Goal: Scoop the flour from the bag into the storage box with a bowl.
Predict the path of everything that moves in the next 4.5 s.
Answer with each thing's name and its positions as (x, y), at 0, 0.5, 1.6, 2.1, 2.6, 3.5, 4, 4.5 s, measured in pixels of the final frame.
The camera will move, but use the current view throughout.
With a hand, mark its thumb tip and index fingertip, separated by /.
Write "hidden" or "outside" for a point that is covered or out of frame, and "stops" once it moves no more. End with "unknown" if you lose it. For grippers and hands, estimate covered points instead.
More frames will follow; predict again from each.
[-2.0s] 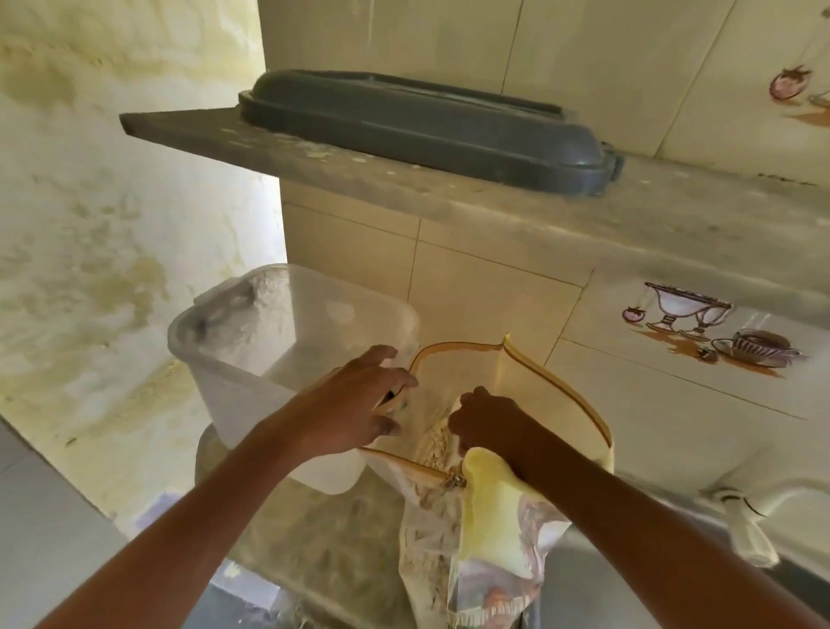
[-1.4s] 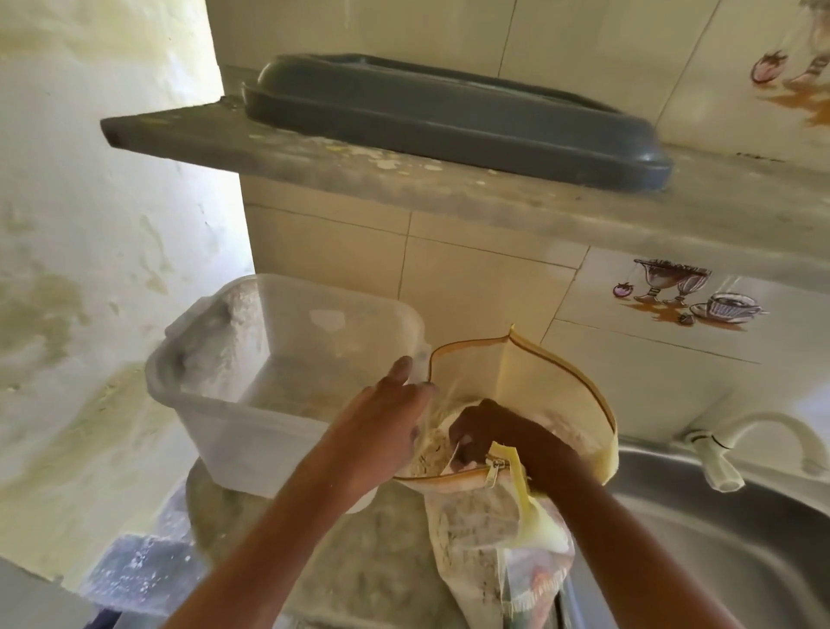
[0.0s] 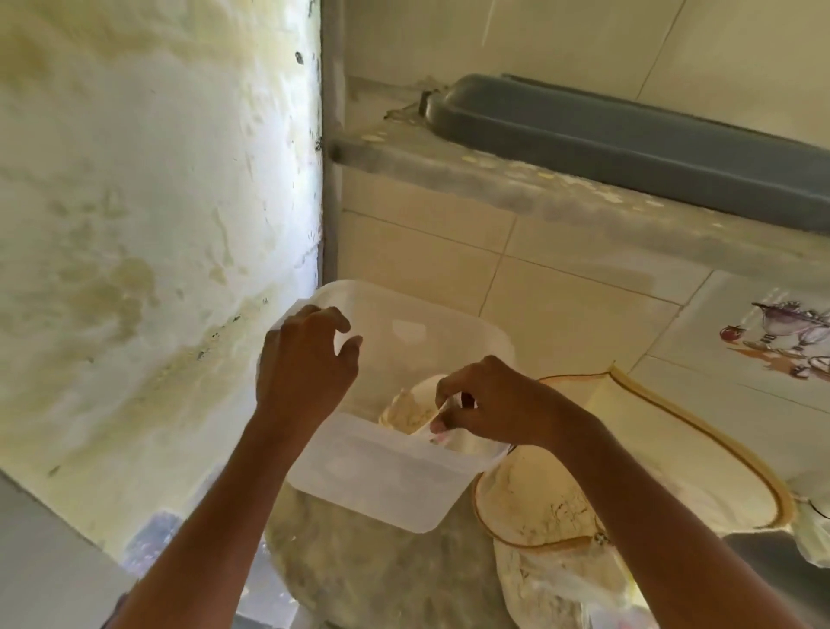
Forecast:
small white bowl with pink floral pattern: (421, 410) (407, 419) (407, 412) (576, 382) (557, 458) (522, 486) (537, 475) (585, 450)
left hand: (357, 337)/(348, 332) (357, 328)/(346, 326) (346, 319)/(345, 327) (469, 348)/(470, 353) (533, 447)/(545, 427) (522, 441)/(537, 414) (532, 426)/(544, 418) (502, 388)/(516, 380)
right hand: (431, 423)/(441, 414) (403, 416)/(405, 411) (404, 426)/(413, 407) (617, 408)/(614, 387) (576, 468)/(570, 447) (537, 504)/(530, 508) (582, 484)/(573, 484) (619, 481)/(619, 466)

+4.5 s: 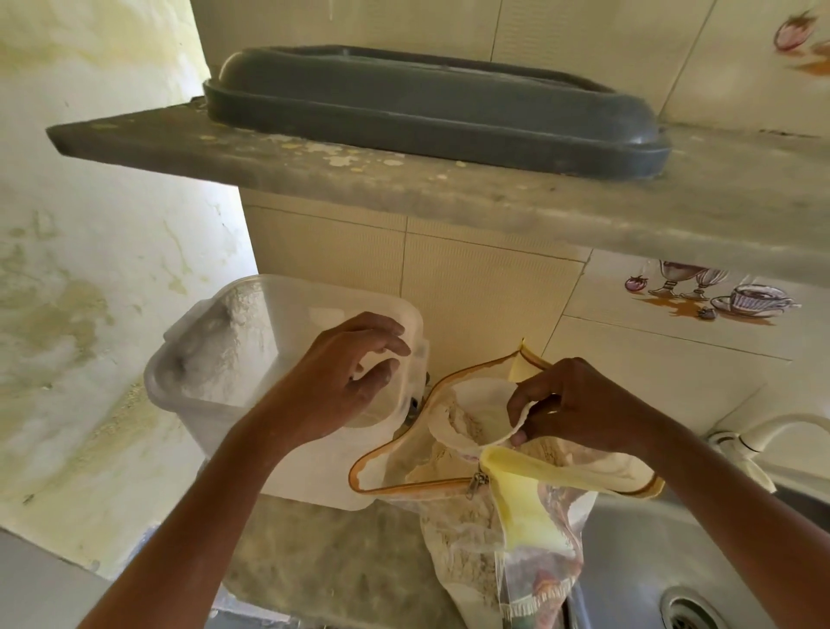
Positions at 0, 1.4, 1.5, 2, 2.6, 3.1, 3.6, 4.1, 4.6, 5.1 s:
small white bowl with pink floral pattern: (477, 415) (315, 382) (323, 394) (301, 389) (298, 389) (299, 370) (408, 314) (551, 416) (634, 439) (659, 452)
clear and yellow zippered flour bag: (503, 493) (503, 493) (503, 493) (503, 493) (503, 493) (503, 493) (503, 493) (503, 493) (532, 499) (527, 501)
left hand: (393, 364)/(408, 355) (231, 332)/(242, 326) (233, 331)/(243, 327) (220, 336)/(238, 334) (231, 335)/(239, 337) (235, 334)/(238, 337) (306, 332)/(312, 330) (482, 402)/(484, 401) (496, 395)/(538, 349) (489, 386)/(488, 376)
right hand: (510, 441)/(507, 426) (336, 396)/(338, 380) (338, 398)/(339, 388) (297, 397)/(301, 378) (309, 401)/(301, 381) (340, 361)/(319, 362) (423, 359)/(438, 337) (597, 441)/(587, 448) (658, 460)/(662, 460) (676, 498)/(703, 490)

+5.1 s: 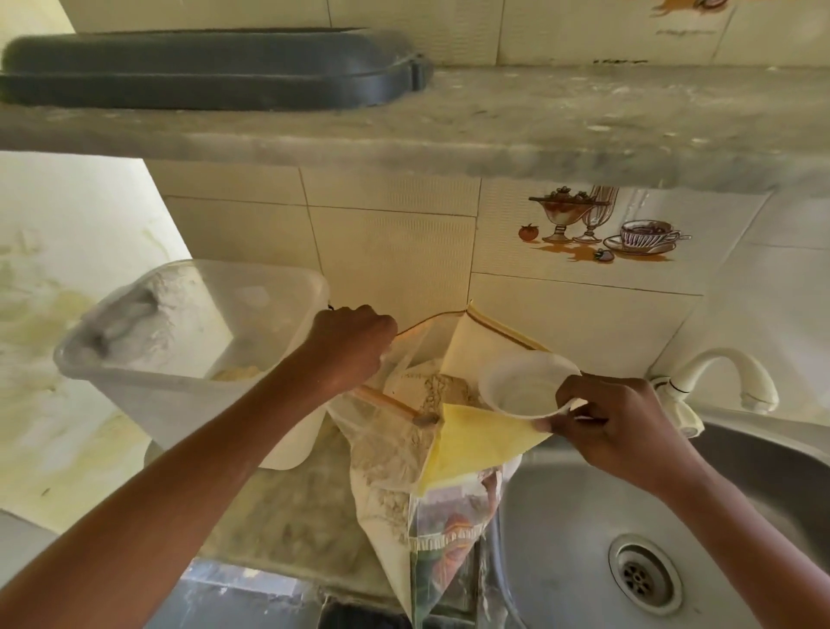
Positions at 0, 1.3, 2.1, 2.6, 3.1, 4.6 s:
small white bowl with pink floral pattern: (528, 385) (491, 368) (398, 403) (373, 391) (358, 410) (298, 322)
clear and yellow zippered flour bag: (434, 447) (408, 443) (395, 446) (406, 445) stops
left hand: (380, 340)/(383, 331) (363, 440)/(373, 447) (337, 431)/(344, 417) (291, 399)/(308, 356) (287, 391)/(304, 357) (147, 318)/(148, 292)
right hand: (541, 426)/(564, 416) (496, 418)/(522, 393) (406, 395)/(404, 392) (382, 393)/(389, 383) (378, 414)/(385, 403) (347, 330)/(323, 317)

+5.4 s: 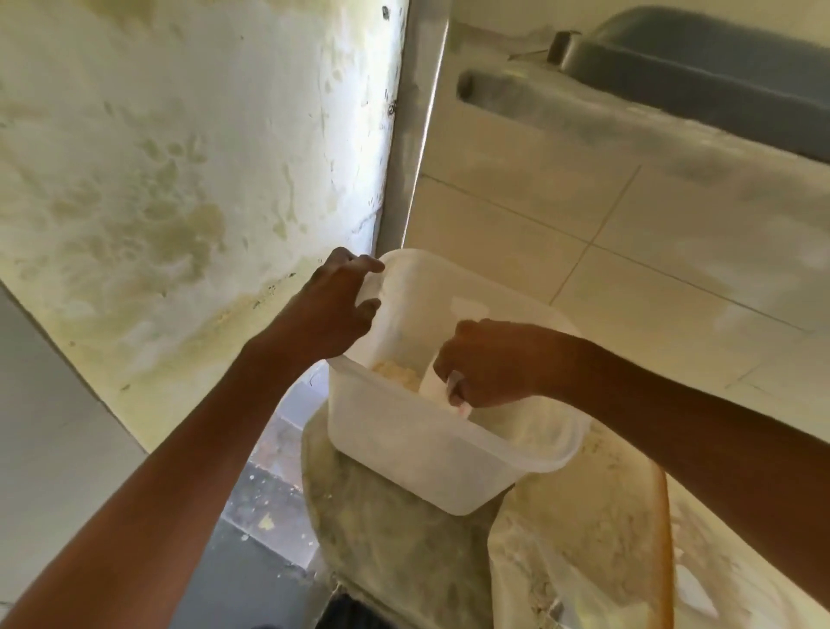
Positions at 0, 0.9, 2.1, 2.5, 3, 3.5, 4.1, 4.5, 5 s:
small white bowl with pink floral pattern: (444, 386) (550, 375) (689, 532) (638, 494) (569, 467) (570, 468) (632, 499) (700, 518) (705, 438)
clear and yellow zippered flour bag: (629, 551) (629, 551) (613, 551) (612, 552) (608, 558) (608, 553) (625, 559) stops
left hand: (375, 299)/(379, 264) (464, 303)/(468, 282) (555, 467)/(578, 420) (574, 442)/(581, 420) (561, 441)/(577, 420) (569, 439)/(582, 414) (626, 431)/(626, 405) (641, 405)/(640, 388) (502, 329)/(498, 315)
right hand: (455, 395)/(456, 398) (592, 391)/(584, 375) (687, 524)/(673, 476) (644, 493)/(634, 449) (595, 466)/(587, 461) (573, 486)/(581, 458) (654, 543)/(657, 511) (736, 568)/(731, 529) (740, 482)/(740, 448)

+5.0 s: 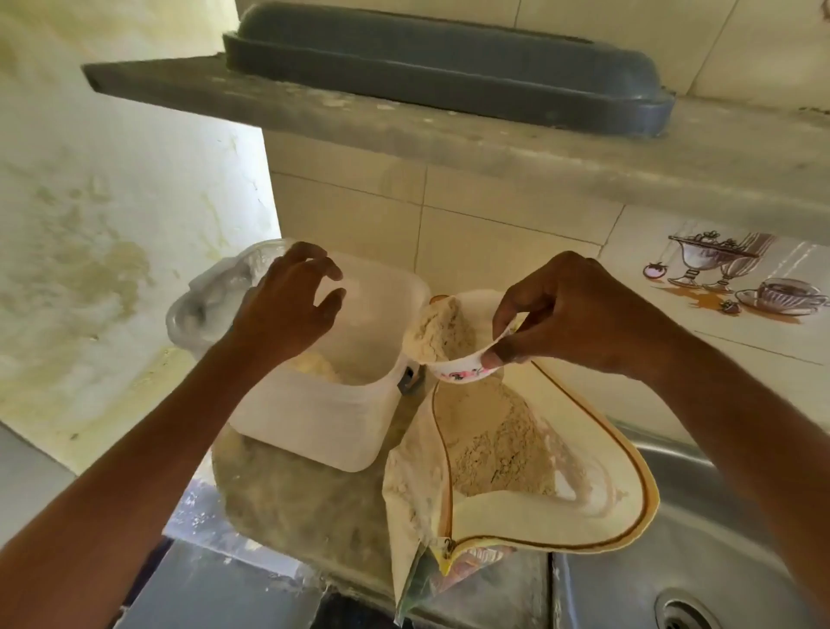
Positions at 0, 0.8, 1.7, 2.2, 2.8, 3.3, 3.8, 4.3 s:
small white bowl with pink floral pattern: (460, 336) (322, 312) (338, 362) (346, 370) (345, 366) (354, 368) (321, 346) (474, 342)
left hand: (339, 290)/(337, 280) (251, 277)/(252, 271) (259, 280)/(253, 269) (261, 281)/(254, 271) (261, 282)/(255, 274) (259, 284)/(252, 275) (258, 280)/(255, 270) (380, 293)/(384, 286)
right hand: (486, 363)/(488, 338) (330, 326)/(345, 315) (337, 361)/(357, 347) (332, 362)/(357, 347) (327, 367)/(357, 355) (342, 373)/(355, 361) (326, 359)/(346, 346) (499, 367)/(512, 354)

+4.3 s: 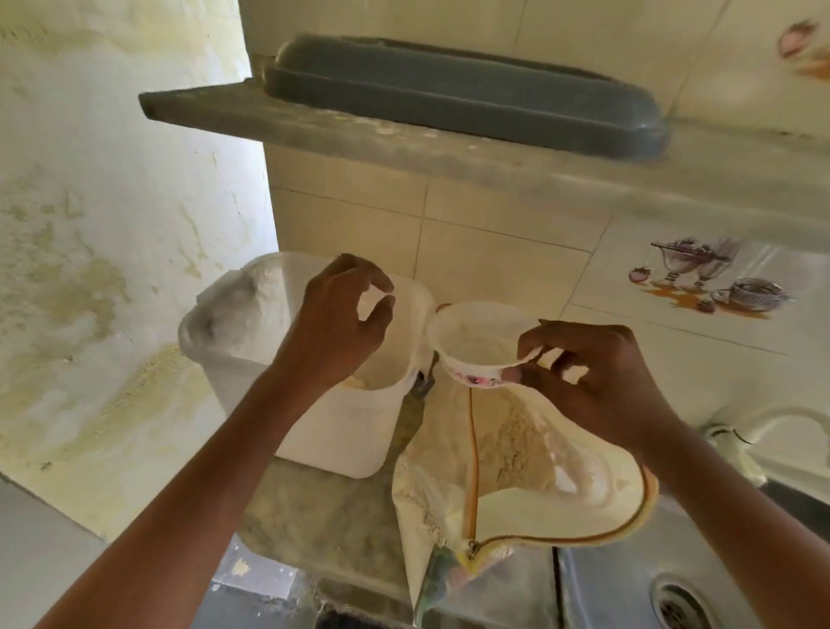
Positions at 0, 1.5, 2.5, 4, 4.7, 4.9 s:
small white bowl with pink floral pattern: (484, 344) (633, 387) (610, 407) (455, 396) (475, 399) (483, 381)
clear and yellow zippered flour bag: (499, 473) (510, 460) (538, 466) (521, 456) (519, 454) (514, 449)
left hand: (388, 302)/(390, 295) (463, 348)/(488, 331) (497, 504)/(506, 502) (427, 373)/(430, 377) (445, 364)/(447, 361) (432, 344)/(435, 343)
right hand: (509, 365)/(518, 354) (704, 359)/(658, 372) (635, 385)/(626, 373) (463, 425)/(470, 425) (495, 425)/(499, 408) (511, 401)/(513, 381)

